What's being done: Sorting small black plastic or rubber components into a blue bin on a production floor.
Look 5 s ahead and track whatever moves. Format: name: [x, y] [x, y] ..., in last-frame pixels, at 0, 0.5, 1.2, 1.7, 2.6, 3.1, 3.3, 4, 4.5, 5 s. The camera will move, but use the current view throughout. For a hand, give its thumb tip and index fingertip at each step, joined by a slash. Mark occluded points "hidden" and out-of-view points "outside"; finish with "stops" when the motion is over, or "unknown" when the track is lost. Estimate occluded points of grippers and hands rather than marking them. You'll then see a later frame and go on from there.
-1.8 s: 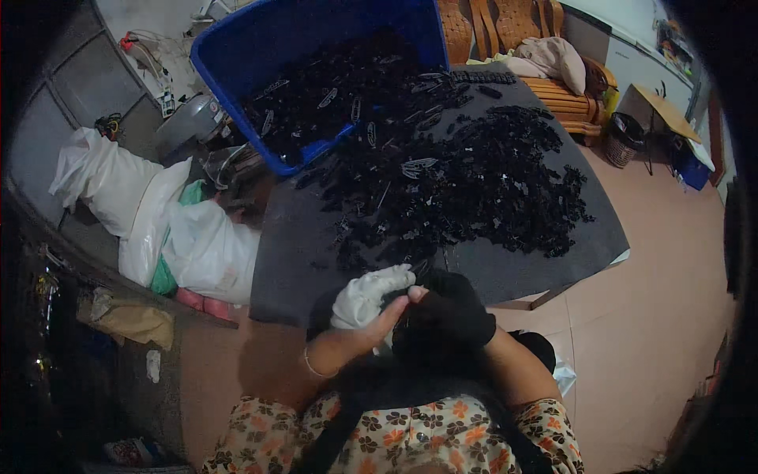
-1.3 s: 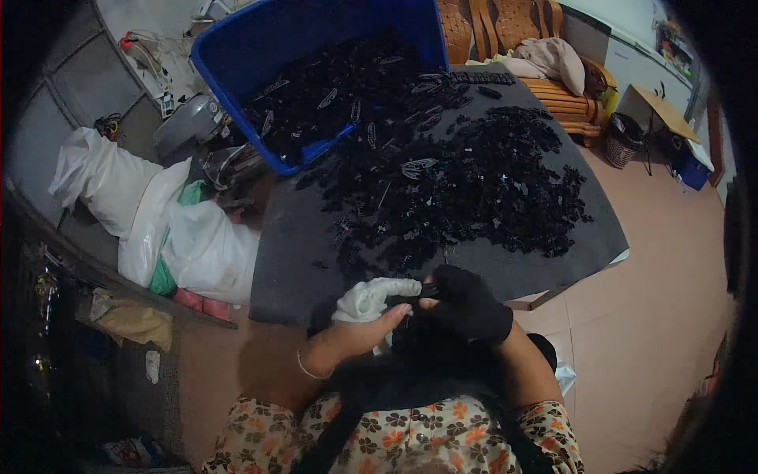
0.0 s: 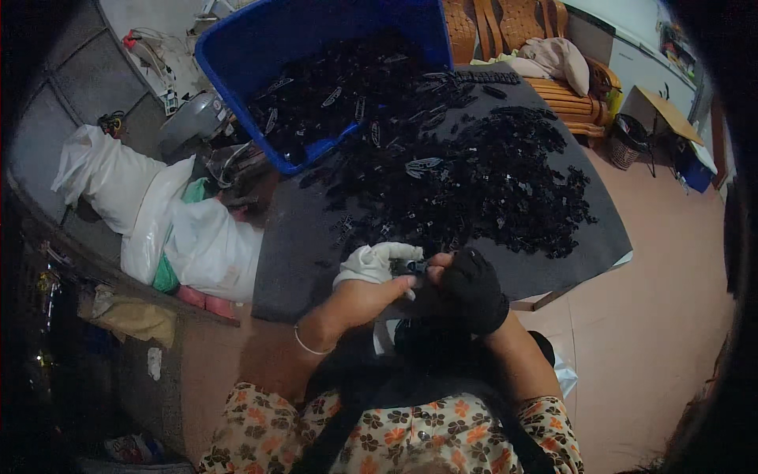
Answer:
black plastic clip: [412, 268] [412, 292] hidden hidden hidden hidden hidden hidden hidden hidden
black plastic clip: hidden hidden [387, 212] [382, 213] [418, 259] [418, 299] [427, 306] hidden hidden hidden
black plastic clip: hidden hidden hidden hidden hidden hidden hidden hidden [415, 230] [424, 257]
left hand: [411, 275]/[413, 256] [410, 296]/[413, 282] [379, 214]/[392, 201] [372, 221]/[376, 206] [411, 258]/[423, 248] [412, 301]/[416, 284] [421, 297]/[426, 278] [424, 227]/[421, 219] [407, 225]/[406, 218] [410, 249]/[422, 242]
right hand: [434, 285]/[432, 272] [424, 300]/[423, 277] [448, 288]/[448, 271] [453, 260]/[454, 245] [437, 275]/[435, 261] [425, 305]/[427, 287] [434, 324]/[434, 309] [452, 254]/[458, 243] [458, 257]/[459, 248] [440, 272]/[448, 264]

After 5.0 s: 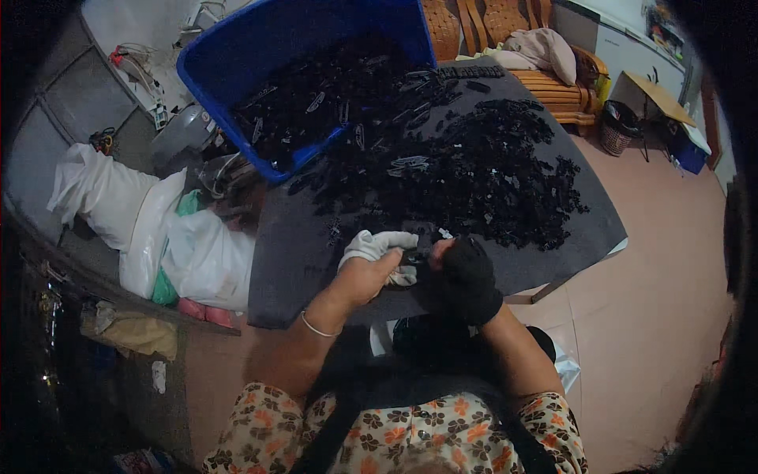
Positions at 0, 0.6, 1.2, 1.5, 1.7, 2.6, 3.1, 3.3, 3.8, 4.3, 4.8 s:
black plastic clip: [416, 257] [413, 267] [420, 250] [417, 250] [417, 252] [416, 286] hidden hidden hidden hidden hidden
black plastic clip: hidden hidden hidden hidden hidden hidden hidden [420, 180] [396, 214] [414, 262] [412, 265]
left hand: [401, 251]/[413, 243] [408, 279]/[409, 262] [408, 270]/[400, 256] [410, 273]/[404, 264] [409, 281]/[405, 275] [401, 297]/[401, 286] [392, 175]/[410, 162] [399, 183]/[415, 167] [384, 222]/[388, 197] [408, 267]/[419, 248] [410, 272]/[415, 255]
right hand: [432, 271]/[439, 263] [433, 285]/[430, 274] [431, 259]/[434, 258] [427, 262]/[431, 263] [425, 265]/[429, 266] [416, 296]/[419, 277] [440, 277]/[438, 267] [443, 266]/[446, 256] [453, 254]/[446, 238] [430, 271]/[432, 255] [429, 277]/[429, 262]

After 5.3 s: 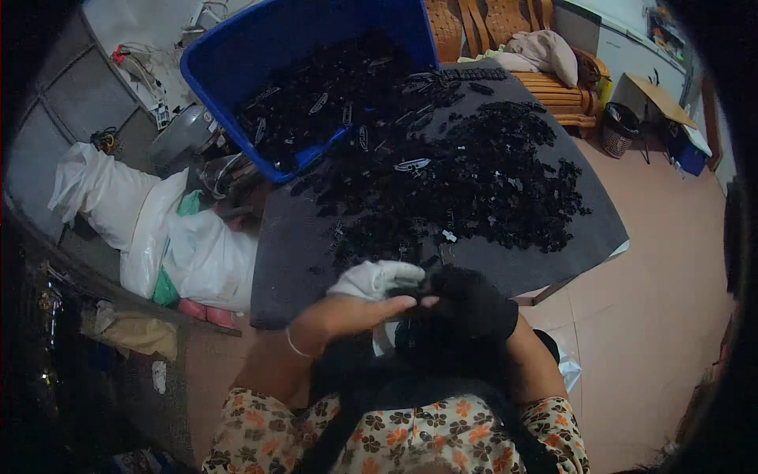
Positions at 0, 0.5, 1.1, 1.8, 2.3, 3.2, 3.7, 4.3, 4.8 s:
black plastic clip: hidden hidden [397, 247] [412, 270] [416, 279] hidden hidden hidden hidden
black plastic clip: hidden hidden hidden hidden hidden [382, 202] [386, 231] [407, 264] [405, 278]
left hand: [407, 289]/[415, 268] [355, 188]/[354, 175] [386, 246]/[390, 233] [408, 277]/[413, 260] [409, 280]/[412, 273] [378, 207]/[377, 184] [379, 242]/[379, 221] [402, 270]/[410, 249] [398, 280]/[402, 266]
right hand: [428, 302]/[425, 287] [451, 283]/[453, 269] [442, 273]/[438, 256] [434, 291]/[429, 274] [426, 293]/[422, 280] [447, 250]/[449, 236] [433, 255]/[440, 233] [421, 280]/[418, 264] [417, 290]/[419, 272]

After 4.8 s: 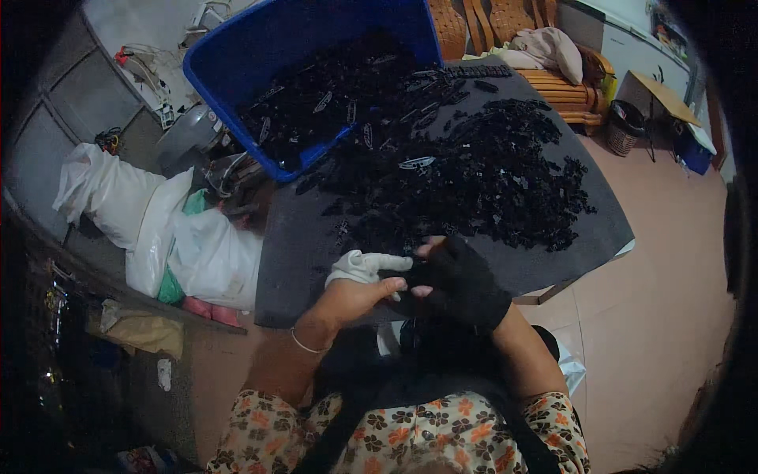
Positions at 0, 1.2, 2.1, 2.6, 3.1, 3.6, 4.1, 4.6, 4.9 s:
black plastic clip: [409, 277] [415, 298] hidden hidden hidden hidden hidden hidden hidden
black plastic clip: hidden hidden [392, 239] [411, 269] [424, 249] [415, 277] hidden hidden hidden
black plastic clip: hidden hidden hidden hidden hidden hidden hidden [384, 189] [391, 237]
left hand: [402, 279]/[406, 265] [403, 294]/[405, 270] [381, 245]/[387, 225] [408, 277]/[414, 256] [413, 281]/[421, 260] [401, 286]/[403, 270] [393, 256]/[391, 237] [368, 197]/[366, 187] [378, 231]/[384, 226]
right hand: [421, 289]/[423, 271] [425, 308]/[423, 286] [438, 263]/[441, 252] [433, 284]/[431, 276] [430, 269]/[434, 269] [422, 277]/[427, 257] [436, 323]/[428, 305] [438, 274]/[436, 260] [437, 279]/[435, 262]

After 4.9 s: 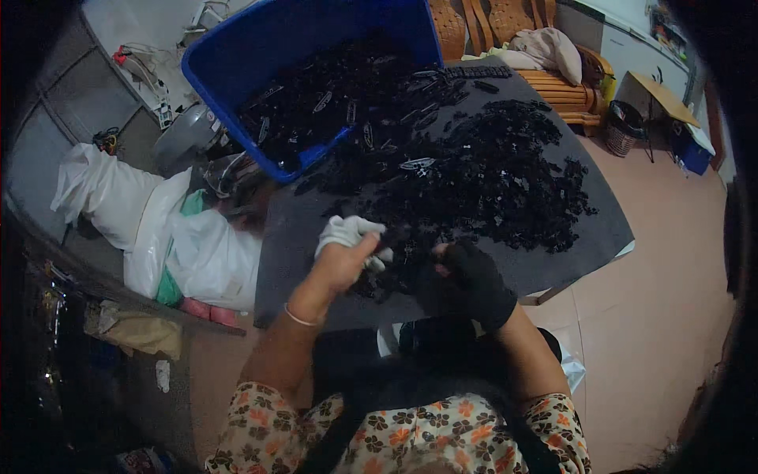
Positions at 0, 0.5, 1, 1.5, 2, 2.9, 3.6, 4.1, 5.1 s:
black plastic clip: [390, 238] [411, 272] [427, 270] [422, 265] [421, 287] hidden hidden hidden hidden
left hand: [377, 232]/[383, 228] [405, 277]/[411, 255] [410, 286]/[414, 261] [418, 304]/[420, 269] [405, 298]/[415, 279] [337, 191]/[344, 168] [405, 259]/[415, 247] [416, 278]/[425, 267] [409, 288]/[413, 268]
right hand: [437, 281]/[435, 264] [435, 291]/[431, 279] [431, 272]/[437, 270] [425, 283]/[428, 285] [424, 287]/[432, 266] [465, 257]/[466, 242] [433, 287]/[435, 272] [439, 294]/[432, 284] [428, 277]/[435, 261]

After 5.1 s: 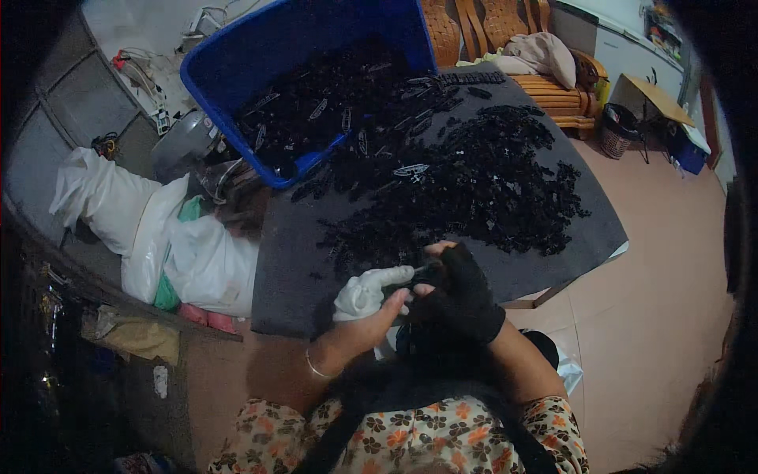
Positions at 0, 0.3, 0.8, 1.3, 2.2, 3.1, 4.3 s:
black plastic clip: [422, 276] [417, 295] hidden hidden hidden hidden hidden
black plastic clip: hidden hidden [397, 187] [405, 246] [414, 270] [407, 303] hidden
left hand: [403, 291]/[407, 272] [401, 290]/[406, 268] [383, 193]/[389, 181] [391, 253]/[393, 235] [407, 281]/[406, 267] [404, 301]/[405, 278] [386, 260]/[385, 244]
right hand: [422, 281]/[429, 265] [421, 305]/[424, 291] [433, 255]/[437, 243] [434, 266]/[435, 259] [429, 289]/[425, 276] [424, 308]/[422, 291] [433, 264]/[433, 254]

